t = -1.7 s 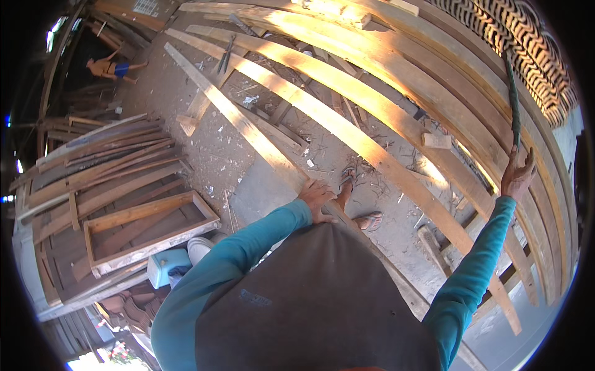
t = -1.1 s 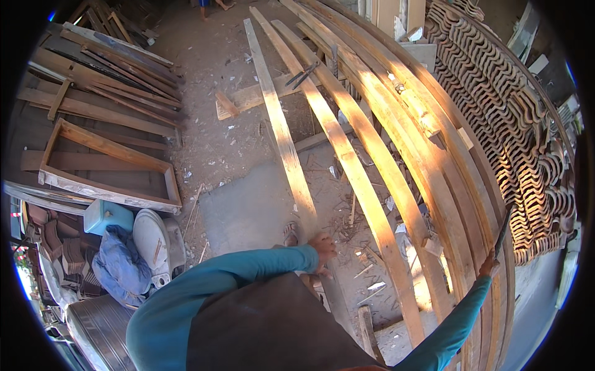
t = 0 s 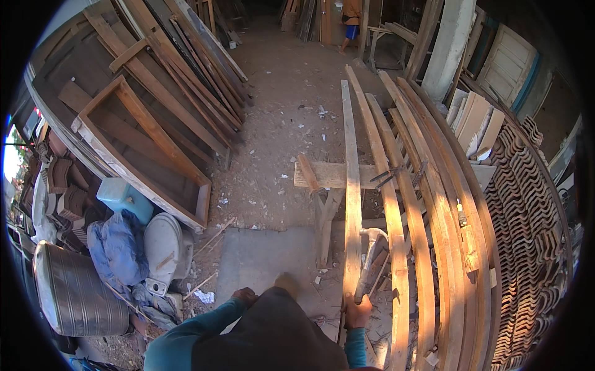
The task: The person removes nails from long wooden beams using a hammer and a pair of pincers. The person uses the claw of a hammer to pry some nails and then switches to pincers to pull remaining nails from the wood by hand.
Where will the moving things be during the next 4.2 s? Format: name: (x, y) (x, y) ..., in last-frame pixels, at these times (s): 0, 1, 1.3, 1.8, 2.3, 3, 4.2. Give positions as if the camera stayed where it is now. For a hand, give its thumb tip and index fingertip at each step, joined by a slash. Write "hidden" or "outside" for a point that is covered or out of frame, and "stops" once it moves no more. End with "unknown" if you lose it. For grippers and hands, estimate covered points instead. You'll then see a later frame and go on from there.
claw hammer with wrapped handle: (367, 271) (358, 204) (350, 182) (341, 167) (333, 155) (349, 106) (354, 96)
long grey-brown wooden beam: (352, 250) (352, 250) (352, 250) (352, 250) (352, 250) (352, 250) (365, 162)
left hand: (259, 296)/(254, 295) (234, 237)/(231, 243) (237, 239)/(233, 245) (230, 197)/(226, 202) (226, 175)/(222, 180) (274, 121)/(272, 123) (343, 104)/(353, 103)
right hand: (350, 294)/(352, 301) (343, 215)/(345, 220) (340, 188)/(342, 192) (332, 168)/(330, 178) (321, 155)/(324, 164) (338, 105)/(341, 110) (370, 97)/(365, 100)

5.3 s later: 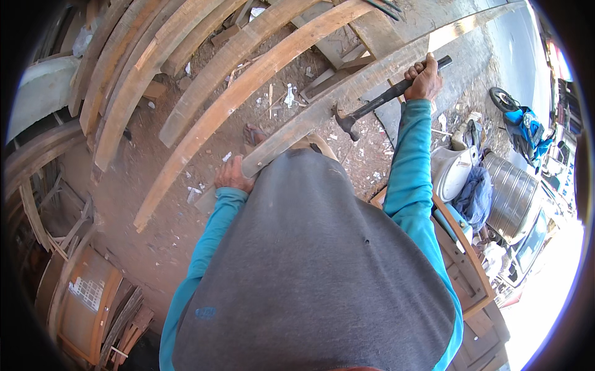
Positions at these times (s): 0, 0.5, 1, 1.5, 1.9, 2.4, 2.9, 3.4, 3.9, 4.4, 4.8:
claw hammer with wrapped handle: (386, 96) (380, 97) (371, 96) (353, 115) (341, 114) (337, 113) (324, 114) (328, 113) (312, 113) (302, 116) (306, 112)
long grey-brown wooden beam: (430, 42) (428, 41) (422, 42) (417, 49) (416, 49) (417, 49) (415, 52) (426, 45) (433, 42) (433, 37) (453, 41)
left hand: (255, 171)/(240, 159) (253, 174)/(239, 162) (257, 173)/(247, 159) (233, 191)/(221, 176) (230, 191)/(219, 171) (230, 190)/(219, 174) (226, 194)/(217, 176) (221, 196)/(209, 178) (230, 173)/(220, 154) (211, 191)/(200, 176) (223, 194)/(209, 176)
right hand: (430, 55)/(424, 63) (418, 58)/(417, 64) (412, 65)/(412, 73) (392, 84)/(383, 92) (382, 82)/(374, 91) (373, 79)/(366, 88) (350, 84)/(344, 78) (354, 88)/(343, 89) (336, 86)/(324, 101) (321, 89)/(314, 103) (309, 96)/(309, 93)

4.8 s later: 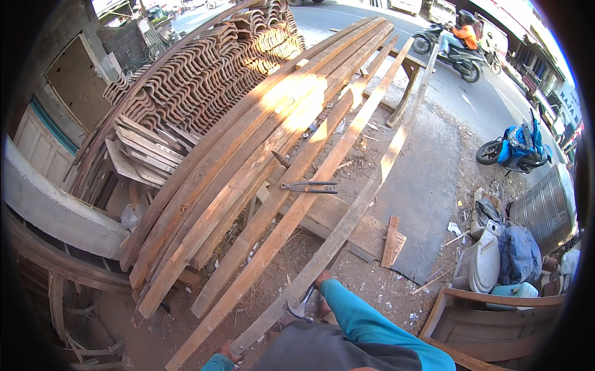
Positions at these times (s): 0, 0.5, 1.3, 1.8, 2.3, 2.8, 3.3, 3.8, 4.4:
claw hammer with wrapped handle: (312, 288) (332, 295) (316, 313) (319, 293) (326, 280) (314, 277) (297, 279) (325, 283) (332, 281)
long grey-brown wooden beam: (383, 171) (365, 186) (359, 202) (358, 200) (360, 196) (355, 195) (352, 198) (358, 199) (355, 203)
left hand: (248, 356)/(236, 343) (246, 351)/(235, 339) (247, 349)/(235, 336) (245, 348)/(234, 338) (246, 344)/(235, 334) (240, 337)/(233, 327) (239, 342)/(232, 330) (247, 357)/(237, 342) (247, 359)/(239, 343)
right hand: (310, 274)/(311, 272) (351, 279)/(345, 283) (316, 300)/(318, 294) (337, 262)/(330, 269) (351, 253)/(343, 261) (332, 247)/(329, 250) (303, 244)/(305, 250) (342, 248)/(340, 256) (351, 247)/(348, 254)

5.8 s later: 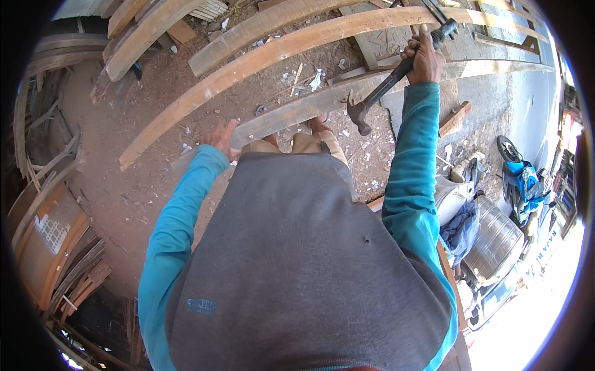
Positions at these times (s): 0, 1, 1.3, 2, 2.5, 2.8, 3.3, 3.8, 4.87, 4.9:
claw hammer with wrapped handle: (395, 76) (311, 56) (264, 98) (298, 146) (298, 147) (298, 145) (293, 141) (313, 148) (334, 144) (333, 145)
long grey-brown wooden beam: (456, 70) (448, 71) (451, 70) (457, 69) (463, 70) (464, 69) (464, 69) (466, 65) (468, 69) (468, 69)
left hand: (238, 149)/(233, 123) (236, 152)/(232, 127) (237, 150)/(232, 126) (236, 146)/(235, 121) (253, 167)/(251, 148) (264, 170)/(266, 168) (242, 152)/(234, 137) (233, 139)/(229, 115) (225, 145)/(220, 123) (225, 146)/(219, 124)
right hand: (421, 26)/(414, 36) (266, 18)/(276, 17) (227, 97)/(236, 86) (259, 166)/(262, 163) (270, 183)/(266, 169) (270, 185)/(279, 161) (286, 136)/(278, 140) (299, 150)/(301, 155) (339, 164)/(339, 156) (338, 163)/(339, 156)

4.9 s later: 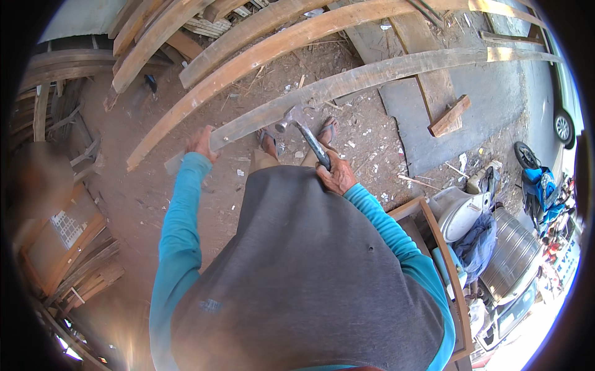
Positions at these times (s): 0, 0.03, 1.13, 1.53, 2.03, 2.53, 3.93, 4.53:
claw hammer with wrapped handle: (316, 147) (315, 148) (290, 148) (294, 148) (318, 147) (314, 146) (311, 144) (246, 154)
long grey-brown wooden beam: (460, 57) (461, 57) (426, 60) (421, 60) (454, 55) (464, 54) (422, 59) (424, 63)
left hand: (217, 151)/(212, 130) (217, 151)/(212, 131) (225, 145)/(215, 123) (225, 146)/(215, 123) (223, 152)/(216, 129) (219, 154)/(213, 131) (230, 144)/(227, 118) (197, 129)/(215, 130)
right hand: (321, 168)/(323, 159) (320, 167)/(323, 160) (278, 154)/(287, 152) (280, 152)/(288, 152) (315, 161)/(321, 157) (324, 164)/(328, 151) (307, 149)/(314, 152) (240, 155)/(242, 149)

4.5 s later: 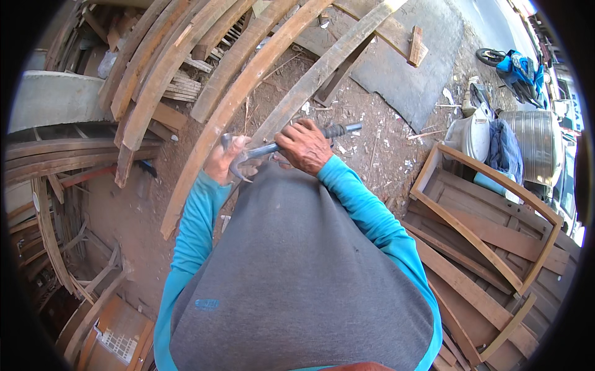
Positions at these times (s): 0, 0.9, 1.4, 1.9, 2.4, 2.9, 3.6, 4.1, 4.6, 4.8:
claw hammer with wrapped handle: (288, 144) (293, 141) (314, 145) (346, 146) (376, 112) (374, 64) (331, 29) (317, 30) (358, 38) (357, 32)
long grey-brown wooden beam: (377, 16) (377, 16) (377, 16) (377, 9) (383, 1) outside outside (369, 3) outside outside
left hand: (235, 138)/(248, 142) (273, 181)/(279, 173) (256, 158)/(241, 132) (261, 165)/(252, 143) (260, 169)/(249, 147) (257, 173)/(244, 150) (262, 173)/(249, 153) (263, 177)/(252, 154) (269, 168)/(258, 149) (271, 171)/(259, 150)
right hand: (284, 147)/(283, 140) (290, 154)/(302, 139) (306, 151)/(306, 158) (341, 153)/(346, 159) (382, 121)/(388, 115) (385, 62)/(388, 54) (333, 19)/(325, 9) (310, 6)/(307, 6) (353, 0)/(356, 8) outside/(359, 4)

